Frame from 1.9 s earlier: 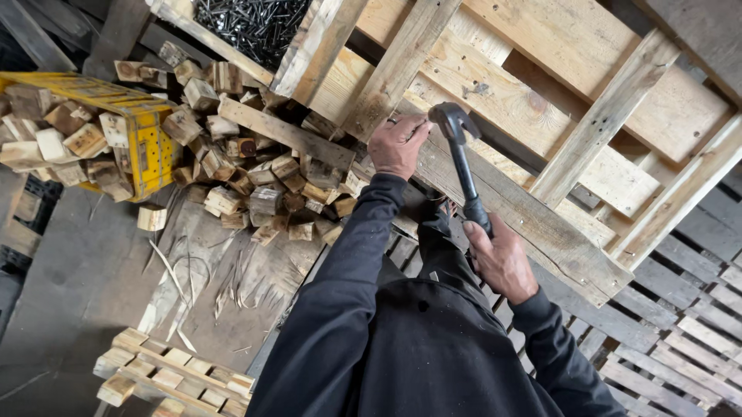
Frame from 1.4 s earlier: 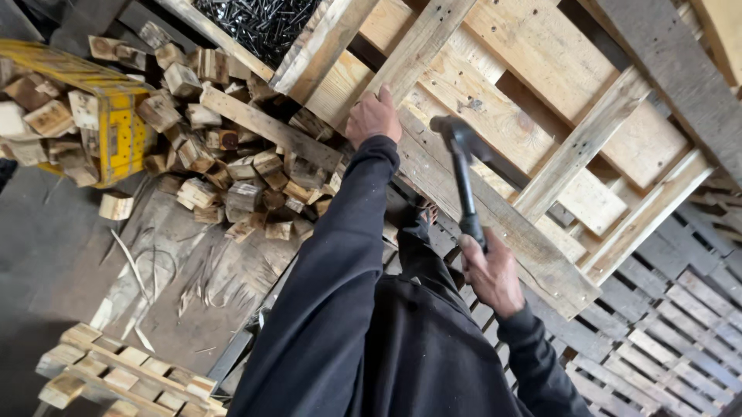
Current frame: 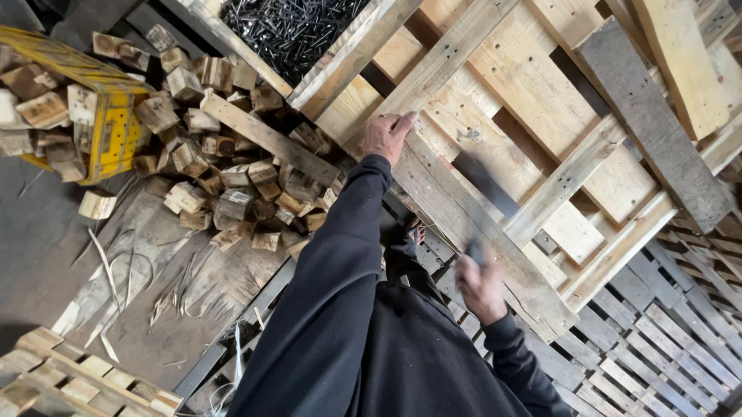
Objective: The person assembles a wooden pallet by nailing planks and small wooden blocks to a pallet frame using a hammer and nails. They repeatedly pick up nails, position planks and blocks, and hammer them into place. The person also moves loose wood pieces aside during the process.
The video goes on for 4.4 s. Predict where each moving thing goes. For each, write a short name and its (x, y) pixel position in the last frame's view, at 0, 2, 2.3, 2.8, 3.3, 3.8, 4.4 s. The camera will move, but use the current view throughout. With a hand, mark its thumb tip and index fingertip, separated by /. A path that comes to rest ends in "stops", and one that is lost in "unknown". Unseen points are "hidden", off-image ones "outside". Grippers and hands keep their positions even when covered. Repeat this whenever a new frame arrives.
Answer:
claw hammer with black handle: (477, 214) (588, 159) (527, 197) stops
weathered plank with blocks attached: (473, 229) (661, 135) (661, 135) (338, 346) (358, 300) (410, 335) (506, 303)
left hand: (422, 109)/(407, 131) outside (426, 198)/(439, 203) (273, 273)/(283, 268) (300, 243)/(309, 244) (342, 245)/(347, 244) (381, 203)/(382, 212)
right hand: (457, 252)/(460, 245) (593, 203)/(611, 195) (534, 188)/(535, 178) (401, 268)/(405, 267) (419, 251)/(425, 251) (435, 252)/(439, 256) (462, 233)/(463, 237)

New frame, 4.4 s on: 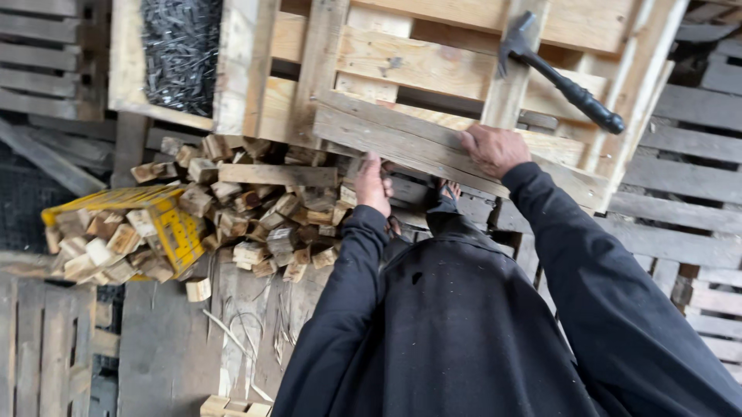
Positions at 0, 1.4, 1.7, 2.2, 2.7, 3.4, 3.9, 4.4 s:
weathered plank with blocks attached: (458, 151) (537, 55) (530, 100) (329, 41) (96, 383) outside (56, 409) (164, 378)
left hand: (372, 151)/(378, 160) (456, 100)/(457, 114) (460, 113)/(449, 145) (317, 45)/(332, 82) (136, 352)/(165, 323) outside/(182, 400) (146, 382)/(143, 372) (222, 366)/(220, 357)
right hand: (460, 136)/(469, 141) (560, 111)/(563, 111) (565, 128)/(568, 129) (448, 15)/(446, 8) (183, 290)/(190, 274) (86, 289)/(77, 272) (33, 326)/(40, 316) (147, 335)/(146, 332)

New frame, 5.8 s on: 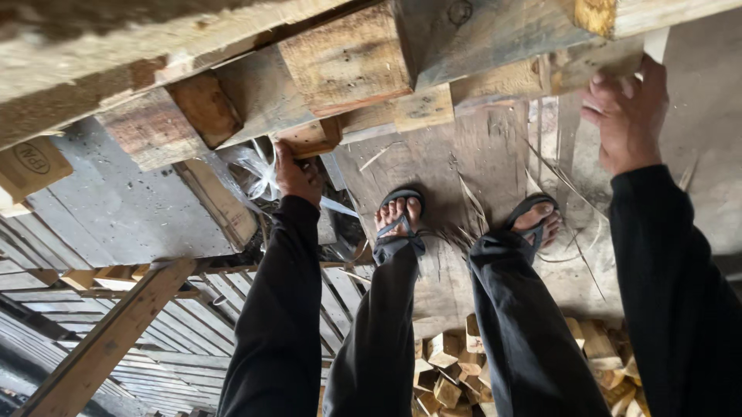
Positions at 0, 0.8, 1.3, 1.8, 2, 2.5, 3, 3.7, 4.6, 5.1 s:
weathered plank with blocks attached: (452, 98) (459, 102) (445, 104) (413, 115) stops
left hand: (270, 136)/(291, 138) (278, 140)/(292, 148) (274, 136)/(295, 144) (540, 275)/(546, 308) outside outside outside outside (475, 415)/(468, 389) outside
right hand: (594, 80)/(630, 52) (601, 70)/(632, 31) (588, 70)/(617, 40) (629, 304)/(576, 313) outside outside outside outside outside outside

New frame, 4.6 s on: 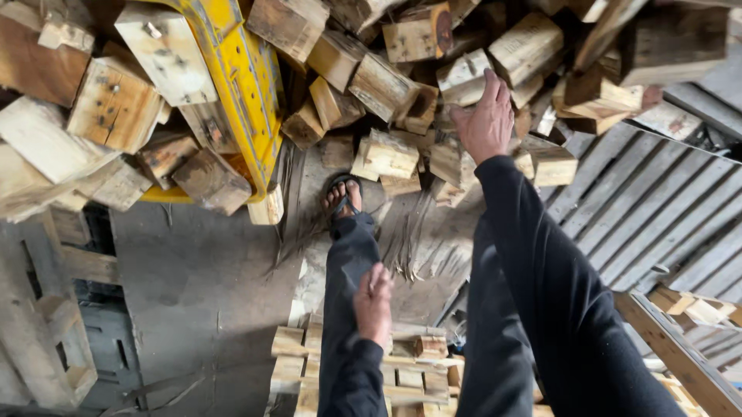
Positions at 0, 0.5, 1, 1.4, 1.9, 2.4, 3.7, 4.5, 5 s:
pale wooden block with greyish side: (464, 78) (476, 109) (415, 240) (404, 235) (404, 232) (319, 323) (375, 174) (415, 199) hidden
dark grey wooden block: hidden hidden (494, 134) (485, 137) (431, 203) (403, 276) (408, 165) hidden hidden
light tan wooden block: (518, 166) (518, 166) (518, 166) (518, 166) (518, 166) (518, 166) (506, 172) (509, 233) outside
left hand: (388, 272)/(387, 263) (394, 242)/(392, 223) (393, 236)/(407, 225) (392, 242)/(395, 225) (384, 251)/(396, 227) (345, 255)/(364, 228) (367, 176)/(370, 171) (395, 217)/(403, 206) unknown
right hand: (450, 104)/(486, 63) (448, 144)/(490, 94) (532, 130)/(525, 122) (482, 163)/(491, 110) (438, 220)/(441, 186) (396, 184)/(404, 159) (477, 176)/(526, 159) (516, 246)/(516, 213) unknown

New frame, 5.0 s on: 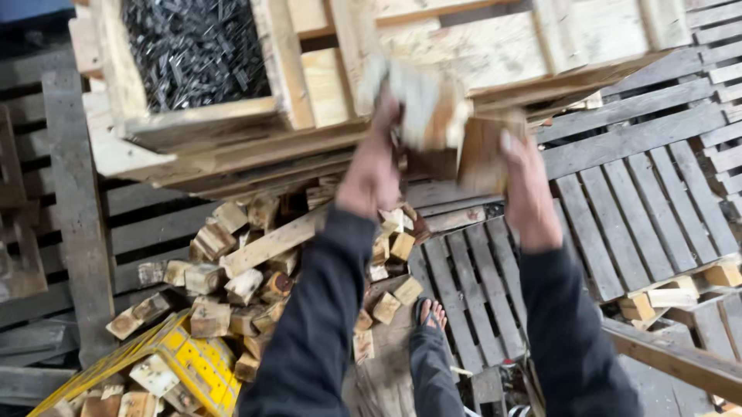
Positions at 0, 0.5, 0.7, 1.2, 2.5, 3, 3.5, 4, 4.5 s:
claw hammer with black handle: hidden hidden hidden outside (709, 63) (692, 72) outside outside outside
pale wooden block with greyish side: (414, 102) (435, 26) outside stops
light tan wooden block: (489, 151) (531, 60) (547, 26) outside outside outside (635, 5) (626, 17) (632, 14)
left hand: (386, 107)/(390, 93) (431, 117)/(396, 78) (432, 118)/(399, 77) (434, 124)/(406, 81) outside/(611, 14) outside/(616, 4) (632, 59)/(589, 1) (613, 66)/(586, 22) (615, 62)/(592, 15)
right hand: (506, 145)/(502, 110) (500, 272)/(491, 267) (509, 391)/(499, 380) (662, 49)/(647, 49) (676, 114)/(678, 136) (666, 113)/(660, 137) outside outside outside

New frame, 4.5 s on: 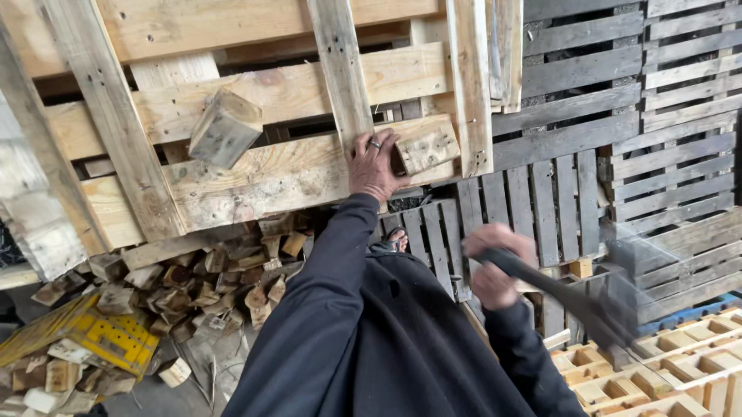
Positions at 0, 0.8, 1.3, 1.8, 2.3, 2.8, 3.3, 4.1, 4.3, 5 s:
claw hammer with black handle: (562, 295) (447, 201) (447, 205) (480, 264) (492, 256) (483, 259) (467, 198) (371, 196) (378, 197) (518, 343)
pale wooden block with greyish side: (225, 129) (225, 129) (225, 129) (225, 129) (225, 129) (225, 129) (225, 129) (276, 149) (291, 156) (304, 158)
light tan wooden block: (425, 146) (432, 145) (437, 148) (446, 166) (456, 165) (447, 168) (446, 153) stops
left hand: (409, 184)/(394, 137) (418, 181)/(404, 133) (421, 182)/(406, 132) (461, 186)/(441, 192) (435, 172)/(491, 149) (436, 190)/(427, 149) (311, 157)/(251, 136) (234, 165)/(280, 164) (249, 166)/(299, 173) (314, 193)/(259, 160)
right hand: (488, 253)/(488, 238) (445, 228)/(453, 227) (440, 229)/(444, 241) (474, 289)/(468, 303) (479, 281)/(470, 293) (466, 289)/(457, 300) (457, 227)/(456, 240) (381, 218)/(397, 215) (388, 223)/(399, 226) (508, 316)/(473, 268)

